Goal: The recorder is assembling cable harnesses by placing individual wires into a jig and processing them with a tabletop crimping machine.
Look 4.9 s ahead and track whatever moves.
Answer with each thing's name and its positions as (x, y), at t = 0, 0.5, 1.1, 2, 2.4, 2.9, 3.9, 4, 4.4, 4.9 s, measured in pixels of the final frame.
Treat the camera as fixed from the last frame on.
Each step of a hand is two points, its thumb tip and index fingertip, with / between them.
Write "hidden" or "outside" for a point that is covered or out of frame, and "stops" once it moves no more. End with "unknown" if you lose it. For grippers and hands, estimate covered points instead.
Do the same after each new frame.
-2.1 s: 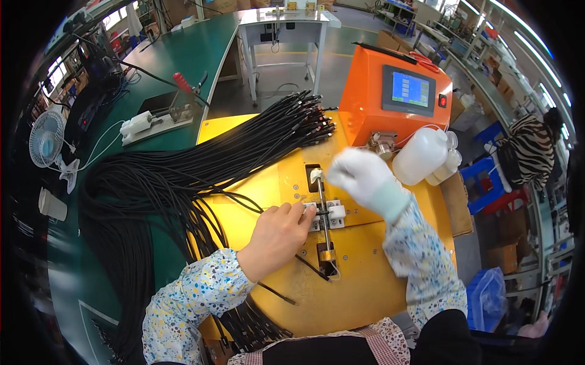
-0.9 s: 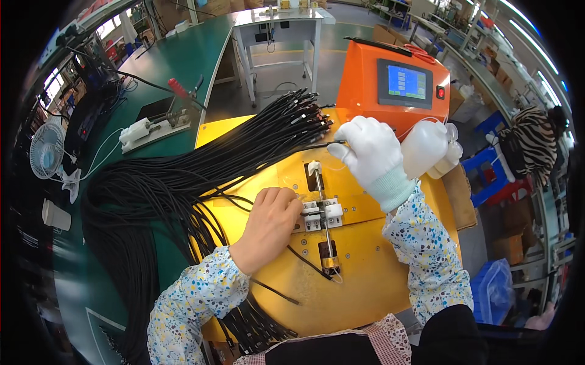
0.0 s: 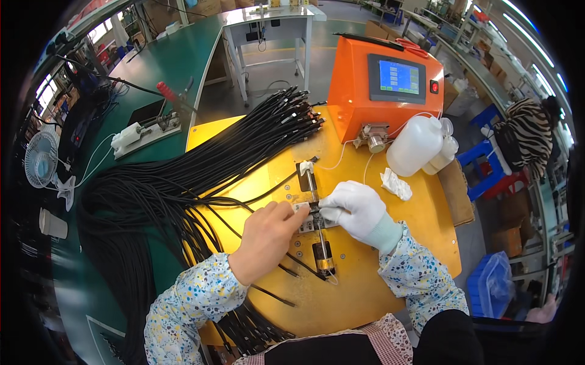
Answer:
black cable: (261, 196) (250, 184) (254, 177) (234, 201) (234, 201) (232, 202) hidden hidden hidden hidden
black cable: hidden hidden hidden hidden hidden (267, 139) (232, 201) stops
right hand: (327, 212)/(326, 208) (285, 162)/(286, 161) (343, 169)/(336, 160) (328, 212)/(326, 206) (298, 140)/(296, 129) (293, 124)/(291, 122) (327, 214)/(330, 207) (327, 212)/(331, 207) (289, 174)/(290, 171) (312, 187)/(304, 177)

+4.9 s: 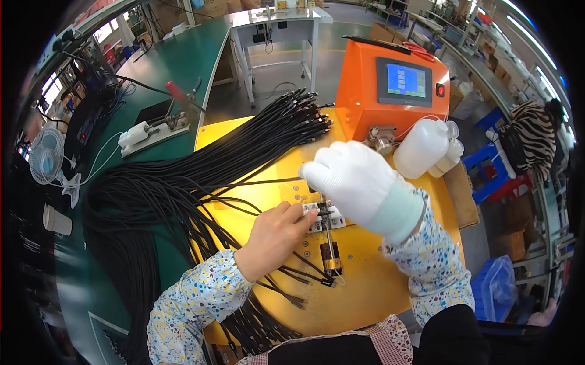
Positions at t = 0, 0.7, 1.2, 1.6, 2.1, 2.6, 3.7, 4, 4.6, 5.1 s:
black cable: (256, 182) (254, 197) (245, 200) (244, 200) (244, 201) (241, 201) hidden hidden hidden hidden
black cable: hidden hidden hidden hidden hidden (280, 155) (250, 182) (252, 182) (256, 176) hidden
black cable: hidden hidden hidden hidden hidden hidden hidden hidden (285, 135) (261, 181)
left hand: (300, 230)/(310, 216) (300, 248)/(310, 235) (309, 230)/(310, 224) (302, 223)/(317, 206) (298, 230)/(316, 211) (297, 230)/(316, 210) (302, 230)/(315, 211) (302, 228)/(317, 211) (299, 229)/(316, 211) (297, 238)/(319, 218)
right hand: (323, 187)/(315, 178) (326, 205)/(331, 195) (326, 228)/(330, 219) (336, 215)/(339, 210) (320, 134)/(321, 134) (345, 140)/(337, 136) (331, 178)/(331, 170) (296, 137)/(291, 127) (334, 130)/(323, 124) (335, 206)/(335, 197)

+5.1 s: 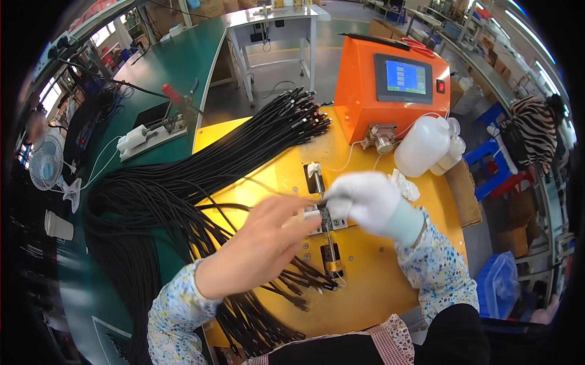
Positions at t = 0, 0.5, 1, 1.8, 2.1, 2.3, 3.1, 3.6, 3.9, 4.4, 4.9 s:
black cable: (256, 182) (243, 193) (246, 193) (249, 187) hidden hidden hidden hidden hidden hidden hidden
black cable: hidden hidden hidden (286, 154) (238, 204) (240, 204) (242, 198) (242, 194) (245, 191) (279, 213) (318, 236)
black cable: hidden hidden hidden hidden hidden hidden hidden (273, 151) (272, 164) (239, 200) (238, 206)
left hand: (294, 240)/(316, 220) (292, 232)/(312, 212) (294, 233)/(313, 213) (294, 236)/(303, 223) (311, 230)/(311, 222) (310, 229)/(310, 226) (296, 232)/(313, 215) (297, 225)/(309, 209) (295, 222)/(298, 213) (296, 229)/(313, 211) (307, 221)/(309, 211)
right hand: (333, 207)/(333, 197) (341, 187)/(341, 181) (302, 131)/(299, 130) (335, 156)/(336, 147) (332, 221)/(330, 215) (336, 217)/(332, 215) (297, 139)/(292, 124) (307, 136)/(311, 131) (329, 158)/(324, 150) (335, 217)/(333, 212) (333, 219)/(335, 214)

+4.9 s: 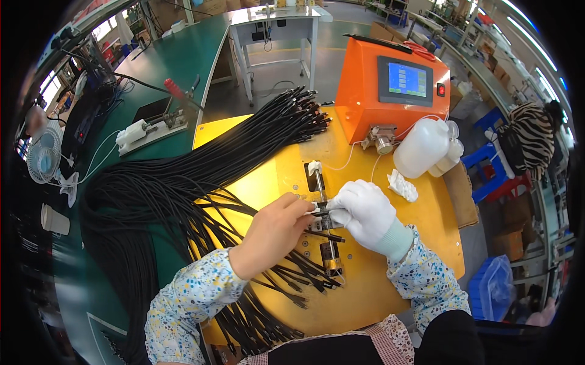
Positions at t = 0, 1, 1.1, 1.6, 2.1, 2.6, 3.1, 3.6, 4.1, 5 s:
bunch of black cables: (205, 237) (205, 237) (205, 237) (205, 237) (205, 237) (205, 237) (194, 266) (162, 262) (117, 257) (124, 246)
left hand: (308, 219)/(310, 210) (295, 229)/(312, 212) (296, 230)/(313, 213) (291, 229)/(310, 215) (291, 228)/(307, 213) (203, 240)/(205, 227) (207, 260)/(190, 248) (187, 262)/(179, 251) (105, 281)/(99, 263) (310, 209)/(308, 207)
right hand: (333, 218)/(335, 213) (359, 191)/(362, 191) (374, 187)/(373, 191) (404, 240)/(394, 238) outside (246, 221)/(247, 187) (208, 293)/(220, 276) (203, 313)/(201, 297) (323, 122)/(320, 122) (331, 203)/(327, 196)

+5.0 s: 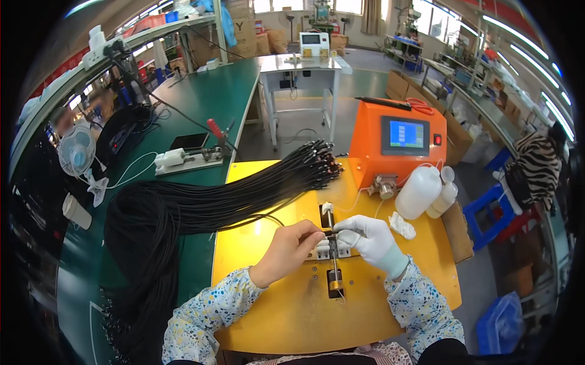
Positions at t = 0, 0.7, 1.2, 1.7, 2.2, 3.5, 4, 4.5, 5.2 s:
black cable: (265, 216) (265, 219) (267, 213) (268, 214) (269, 211) (248, 250) stops
black cable: hidden hidden hidden hidden (278, 188) (255, 229) (254, 231) (253, 229) (255, 242)
black cable: hidden hidden hidden hidden hidden hidden hidden (280, 176) (278, 225)
left hand: (321, 239)/(320, 238) (324, 248)/(323, 251) (306, 256)/(322, 244) (310, 257)/(325, 245) (309, 251)/(316, 236) (311, 255)/(324, 246) (312, 257)/(326, 246) (312, 258)/(325, 246) (311, 275)/(323, 268)
right hand: (339, 236)/(336, 230) (338, 247)/(339, 251) (339, 237)/(343, 235) (305, 178)/(304, 170) (335, 196)/(330, 188) (343, 246)/(343, 240) (304, 182)/(301, 172) (306, 162)/(304, 159) (343, 229)/(343, 226)

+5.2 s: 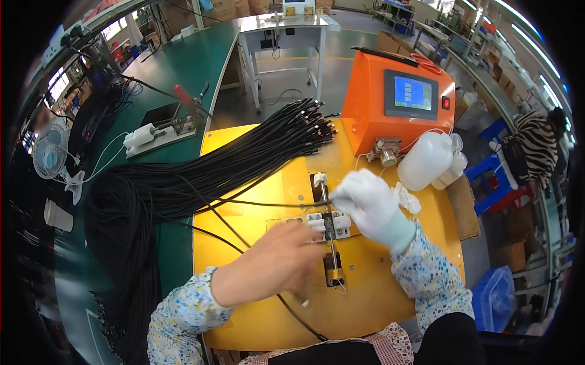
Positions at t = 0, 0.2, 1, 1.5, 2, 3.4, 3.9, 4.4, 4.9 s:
black cable: (233, 231) (222, 234) stops
black cable: (261, 204) (241, 217) (246, 222) (236, 234) (292, 280) stops
black cable: hidden hidden (266, 145) (262, 170) (237, 247) (240, 235) (238, 239) (300, 271) (300, 271)
black cable: hidden hidden hidden hidden hidden (265, 146) (284, 160) (243, 246) (245, 243)
left hand: (304, 262)/(318, 253) (302, 238)/(317, 223) (305, 238)/(322, 223) (298, 229)/(308, 216) (306, 244)/(308, 235) (301, 239)/(315, 221) (298, 229)/(305, 217) (313, 237)/(319, 225) (303, 237)/(314, 220)
right hand: (340, 205)/(339, 202) (341, 224)/(338, 219) (289, 139)/(287, 134) (324, 172)/(312, 159) (331, 237)/(330, 227) (294, 136)/(288, 133) (372, 156)/(363, 143) (335, 233)/(334, 226) (340, 210)/(340, 202)

